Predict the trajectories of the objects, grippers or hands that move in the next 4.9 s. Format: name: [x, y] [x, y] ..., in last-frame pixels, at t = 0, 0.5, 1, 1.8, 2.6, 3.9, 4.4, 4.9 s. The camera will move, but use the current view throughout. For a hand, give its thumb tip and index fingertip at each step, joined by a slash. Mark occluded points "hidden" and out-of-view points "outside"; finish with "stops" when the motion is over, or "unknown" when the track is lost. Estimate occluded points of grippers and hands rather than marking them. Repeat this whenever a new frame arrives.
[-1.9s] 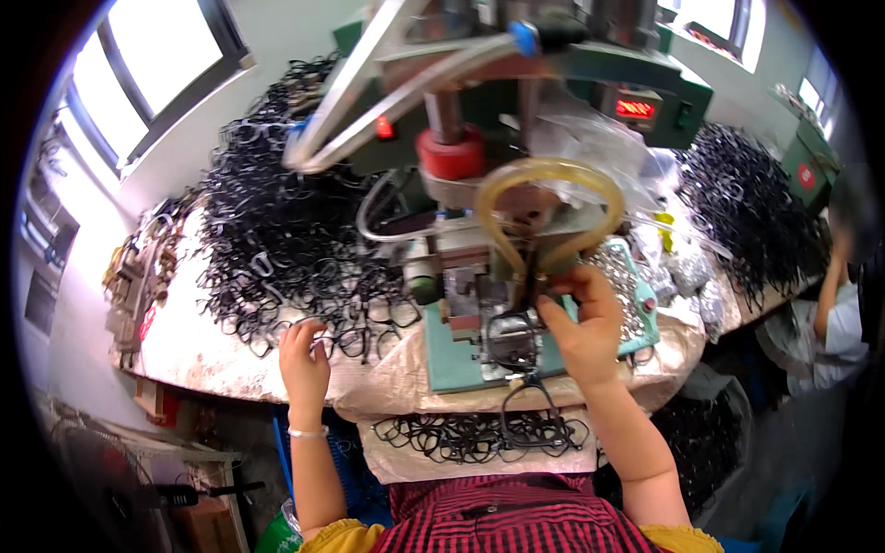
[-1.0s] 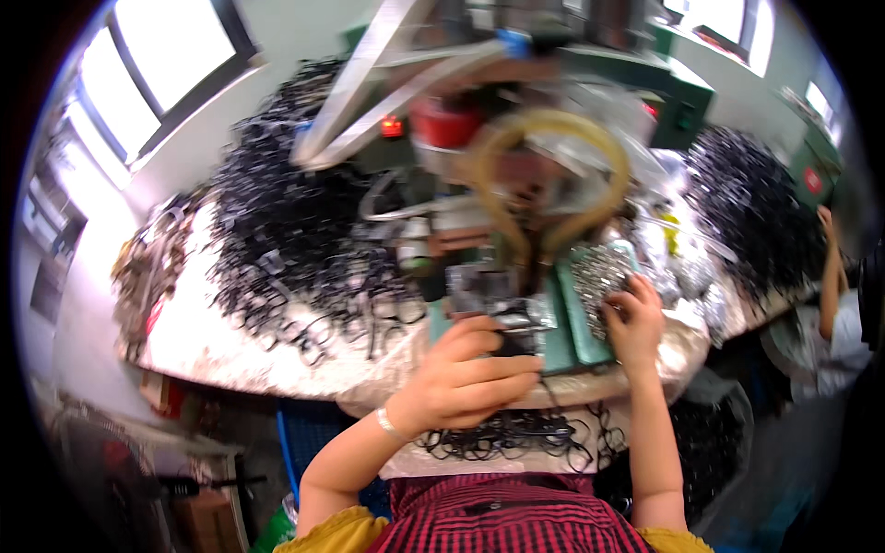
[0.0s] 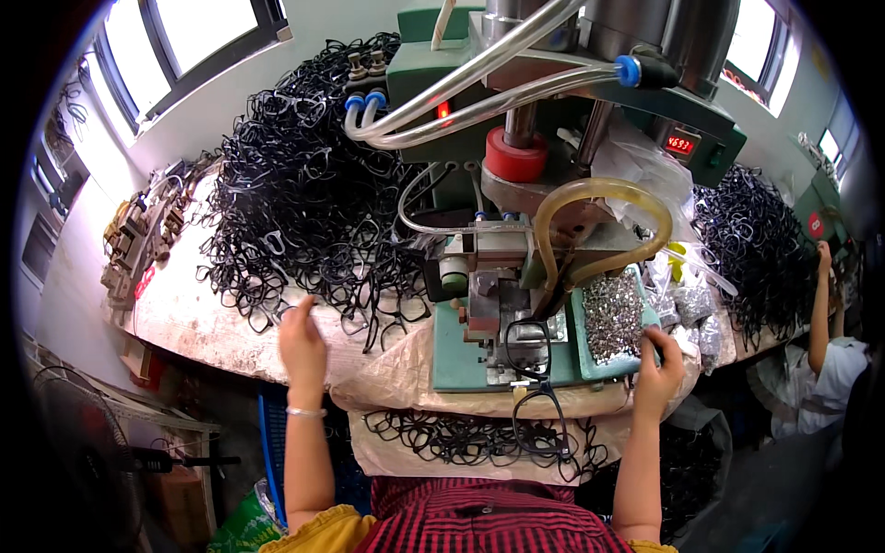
black eyeglass frame: hidden [331, 275] [332, 314] [533, 386] [533, 386] hidden hidden hidden
left hand: [306, 320]/[307, 300] [328, 278]/[329, 294] [316, 324]/[329, 311] [450, 434]/[444, 416] [304, 294]/[299, 293] [528, 404]/[542, 389] [259, 371]/[253, 357] [319, 329]/[319, 310]
right hand: [644, 339]/[647, 332] [566, 318]/[575, 305] [542, 322]/[567, 278] [630, 304]/[628, 292] [644, 348]/[647, 340] [604, 315]/[610, 308] [647, 325]/[646, 322] [630, 323]/[633, 315]

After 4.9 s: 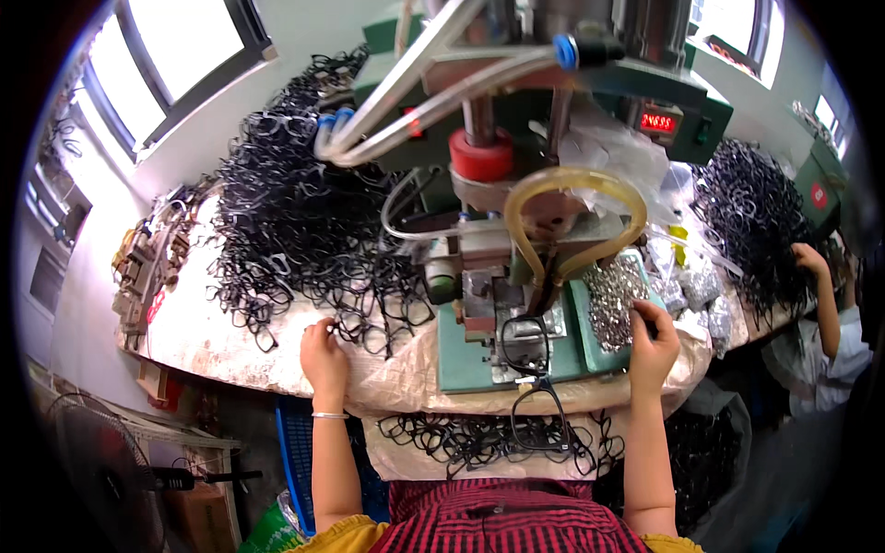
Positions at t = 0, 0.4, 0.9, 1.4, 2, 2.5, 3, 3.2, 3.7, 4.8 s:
black eyeglass frame: [346, 329] [369, 299] [444, 368] [537, 380] [534, 383] [534, 383] [534, 383] [534, 383] hidden hidden
black eyeglass frame: hidden hidden hidden hidden hidden [312, 342] [370, 334] [359, 339] [525, 384] [540, 381]
left hand: [331, 337]/[330, 319] [362, 301]/[368, 298] [431, 383]/[432, 368] [534, 396]/[548, 381] [263, 327]/[248, 326] [316, 326]/[314, 336] [376, 325]/[379, 318] [392, 341]/[389, 318] [525, 397]/[551, 381] [314, 311]/[308, 314]
right hand: [637, 313]/[639, 305] [569, 309]/[572, 297] [542, 317]/[564, 275] [607, 317]/[612, 306] [620, 283]/[621, 276] [658, 343]/[659, 336] [549, 302]/[569, 280] [545, 308]/[565, 278] [606, 314]/[613, 297] [636, 320]/[638, 311]

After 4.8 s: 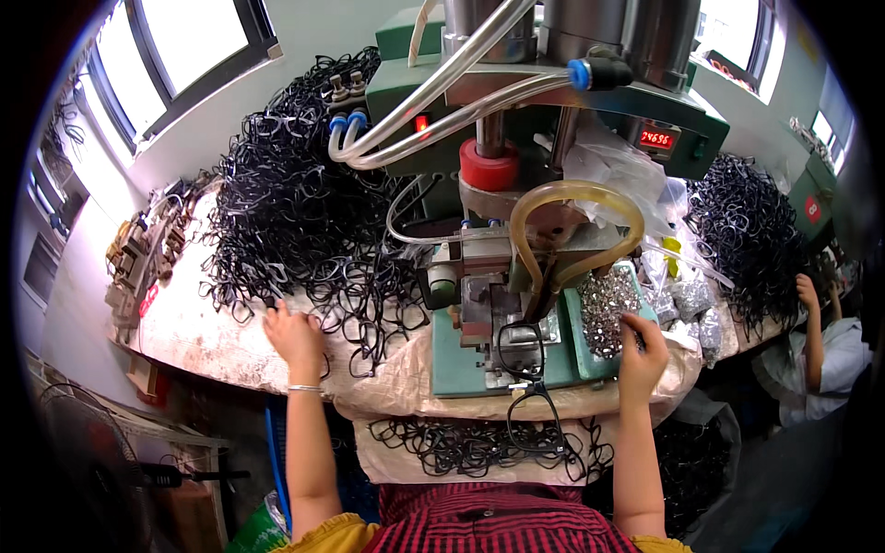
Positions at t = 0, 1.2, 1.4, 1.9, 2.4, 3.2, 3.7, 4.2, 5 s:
black eyeglass frame: hidden [404, 356] [526, 381] [526, 387] [526, 387] [526, 387] hidden hidden hidden
black eyeglass frame: hidden hidden hidden hidden hidden [374, 329] [503, 385] [528, 387] [528, 387]
left hand: [306, 316]/[299, 319] [444, 343]/[448, 340] [522, 395]/[531, 383] [443, 416]/[443, 409] [325, 343]/[324, 335] [359, 325]/[370, 317] [504, 385]/[512, 376] [460, 402]/[471, 390] [333, 303]/[326, 296]
right hand: [624, 327]/[626, 319] [544, 335]/[557, 295] [600, 323]/[607, 310] [629, 308]/[626, 298] [594, 298]/[595, 292] [538, 316]/[554, 291] [583, 320]/[592, 296] [639, 312]/[636, 305] [620, 335]/[624, 325]

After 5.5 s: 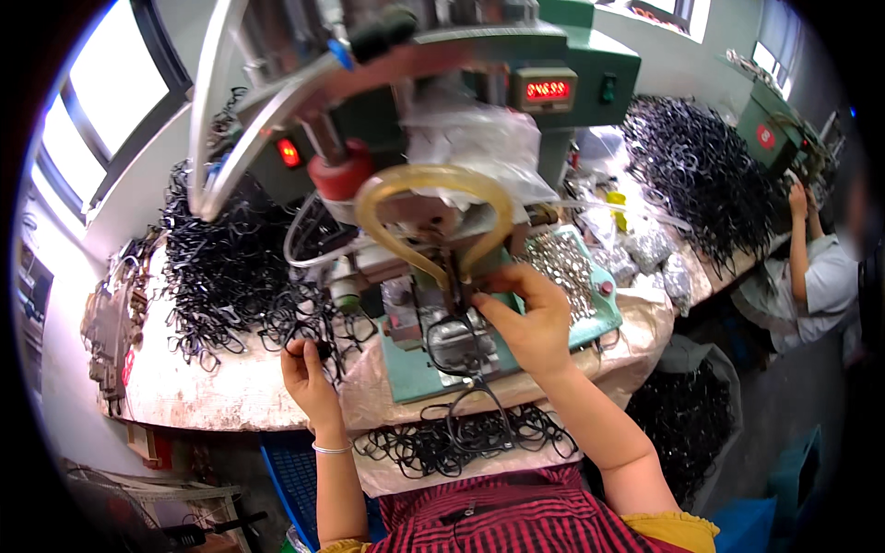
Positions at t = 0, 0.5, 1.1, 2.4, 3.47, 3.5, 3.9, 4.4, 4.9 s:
black eyeglass frame: [304, 336] [309, 316] [307, 357] [295, 301] [291, 299] [289, 298] [382, 379] [469, 380] [473, 382]
left hand: [306, 341]/[308, 340] [328, 329]/[321, 306] [316, 365]/[309, 347] [310, 320]/[303, 305] [313, 334]/[310, 323] [314, 322]/[308, 311] [405, 379]/[407, 371] [472, 399]/[475, 384] [233, 342]/[230, 332]
right hand: [480, 300]/[487, 279] [463, 304]/[481, 249] [490, 296]/[499, 274] [463, 306]/[484, 277] [470, 303]/[476, 266] [468, 305]/[480, 259] [486, 331]/[490, 270] [481, 297]/[474, 274] [544, 279]/[543, 270]

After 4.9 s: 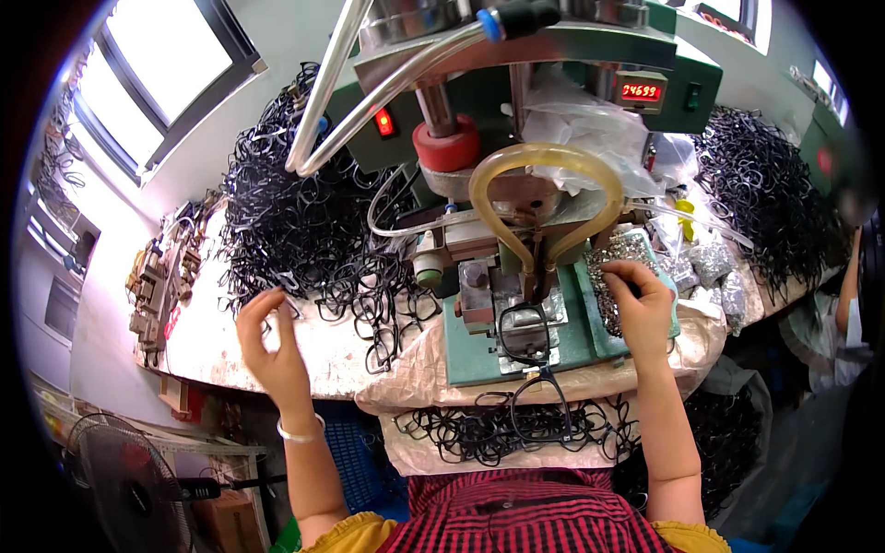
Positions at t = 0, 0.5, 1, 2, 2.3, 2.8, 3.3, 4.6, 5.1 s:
black eyeglass frame: hidden hidden [412, 341] [534, 370] [534, 372] [534, 372] [534, 372] hidden hidden
black eyeglass frame: hidden hidden hidden hidden hidden [353, 342] [372, 308] [531, 373] [531, 373]
left hand: [288, 309]/[287, 298] [320, 290]/[316, 281] [382, 310]/[395, 313] [517, 382]/[539, 393] [345, 345]/[343, 344] [356, 325]/[354, 327] [376, 310]/[379, 310] [288, 325]/[278, 307] [342, 336]/[339, 331]
right hand: [610, 277]/[609, 267] [662, 337]/[663, 327] [545, 295]/[568, 257] [627, 272]/[630, 264] [643, 281]/[643, 272] [667, 331]/[672, 322] [548, 293]/[561, 267] [633, 269]/[632, 266] [670, 333]/[675, 326]

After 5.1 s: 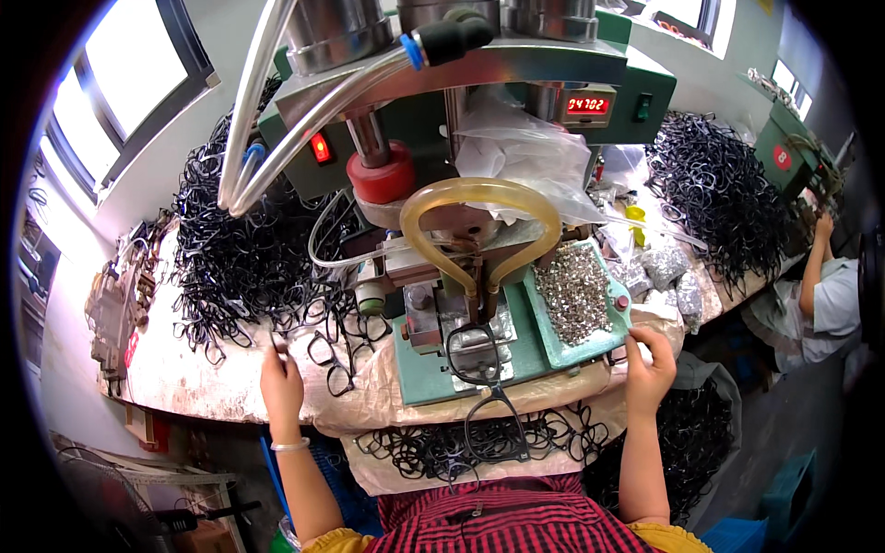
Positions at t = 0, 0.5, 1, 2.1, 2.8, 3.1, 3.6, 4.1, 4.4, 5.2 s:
black eyeglass frame: [293, 332] [329, 340] [399, 414] [472, 439] stops
black eyeglass frame: hidden hidden hidden hidden hidden [312, 338] [300, 365] [461, 382] [483, 386] [490, 380]
bunch of black eyeglass frames: [477, 447] [477, 447] [477, 447] [515, 438] hidden hidden hidden hidden hidden hidden
left hand: [295, 361]/[292, 356] [333, 340]/[335, 338] [432, 417]/[429, 410] [483, 447]/[456, 406] [490, 489]/[502, 475] [318, 362]/[323, 341] [315, 365]/[318, 338] [454, 395]/[477, 385] [483, 402]/[503, 386] [292, 319]/[291, 316]
right hand: [623, 338]/[628, 331] [493, 311]/[505, 285] [485, 333]/[498, 280] [587, 306]/[584, 299] [556, 325]/[555, 310] [488, 309]/[505, 265] [477, 316]/[501, 263] [526, 328]/[530, 270] [603, 332]/[611, 312] [561, 282]/[556, 273]

